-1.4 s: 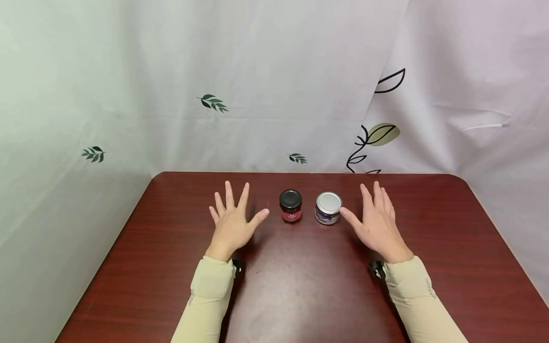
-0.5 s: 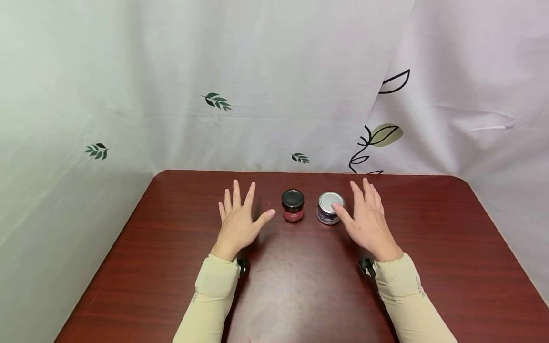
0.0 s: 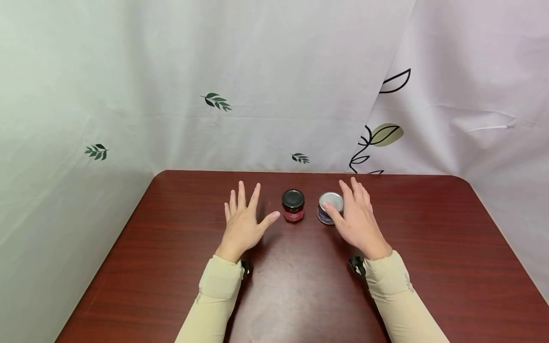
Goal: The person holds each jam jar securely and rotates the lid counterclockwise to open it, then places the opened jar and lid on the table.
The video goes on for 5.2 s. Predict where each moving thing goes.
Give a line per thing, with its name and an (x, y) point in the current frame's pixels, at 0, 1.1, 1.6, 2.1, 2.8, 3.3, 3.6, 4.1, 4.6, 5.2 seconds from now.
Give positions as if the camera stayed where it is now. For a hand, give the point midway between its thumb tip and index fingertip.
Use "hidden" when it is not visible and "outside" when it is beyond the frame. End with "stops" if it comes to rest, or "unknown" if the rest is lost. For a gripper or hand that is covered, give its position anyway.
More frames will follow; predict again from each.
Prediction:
right hand: (331, 193) (311, 192) unknown

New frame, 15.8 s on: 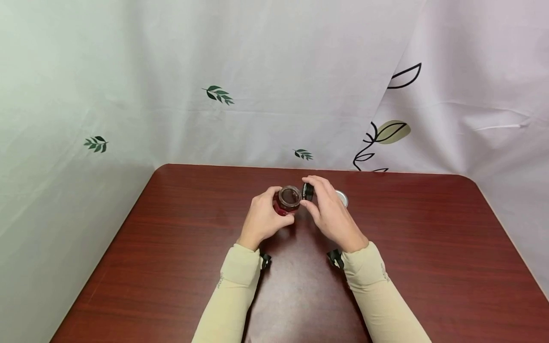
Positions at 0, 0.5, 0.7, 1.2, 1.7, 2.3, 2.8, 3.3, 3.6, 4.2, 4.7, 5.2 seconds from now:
jam jar with red label: (287, 201) (282, 199) (280, 198) (277, 197) (274, 197) (272, 197) (270, 198) stops
black jar lid with white inside: (308, 191) (307, 191) (305, 192) (302, 195) (300, 197) (297, 200) (297, 203) (296, 204) (297, 205) (297, 205) stops
left hand: (284, 204) (280, 201) (278, 201) (276, 199) (273, 199) (270, 199) (268, 201) stops
right hand: (299, 191) (299, 189) (298, 190) (296, 193) (294, 196) (291, 200) (291, 202) (291, 204) (292, 204) (293, 204) stops

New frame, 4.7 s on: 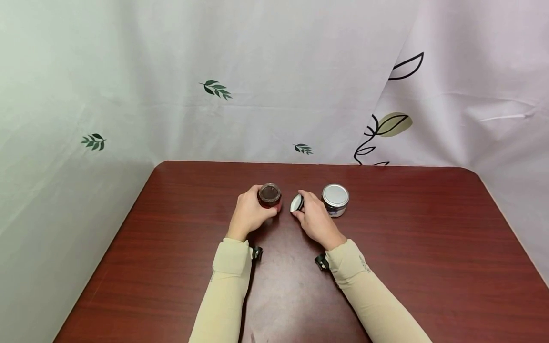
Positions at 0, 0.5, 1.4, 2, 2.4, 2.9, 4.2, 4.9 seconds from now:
left hand: (267, 198) (267, 198) (265, 199) (265, 197) (265, 190) (265, 186) (274, 183) (290, 187)
right hand: (292, 202) (294, 204) (297, 204) (297, 203) (297, 201) (297, 198) (314, 190) (322, 187)

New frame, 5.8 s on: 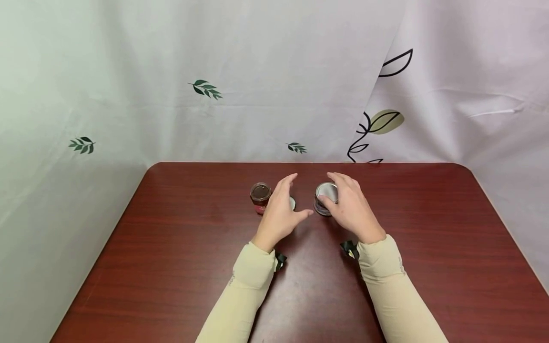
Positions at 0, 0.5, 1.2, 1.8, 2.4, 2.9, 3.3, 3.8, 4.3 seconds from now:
left hand: (301, 193) (311, 196) (319, 201) (321, 202) (320, 201) (320, 201) (319, 201) (317, 198) (314, 198)

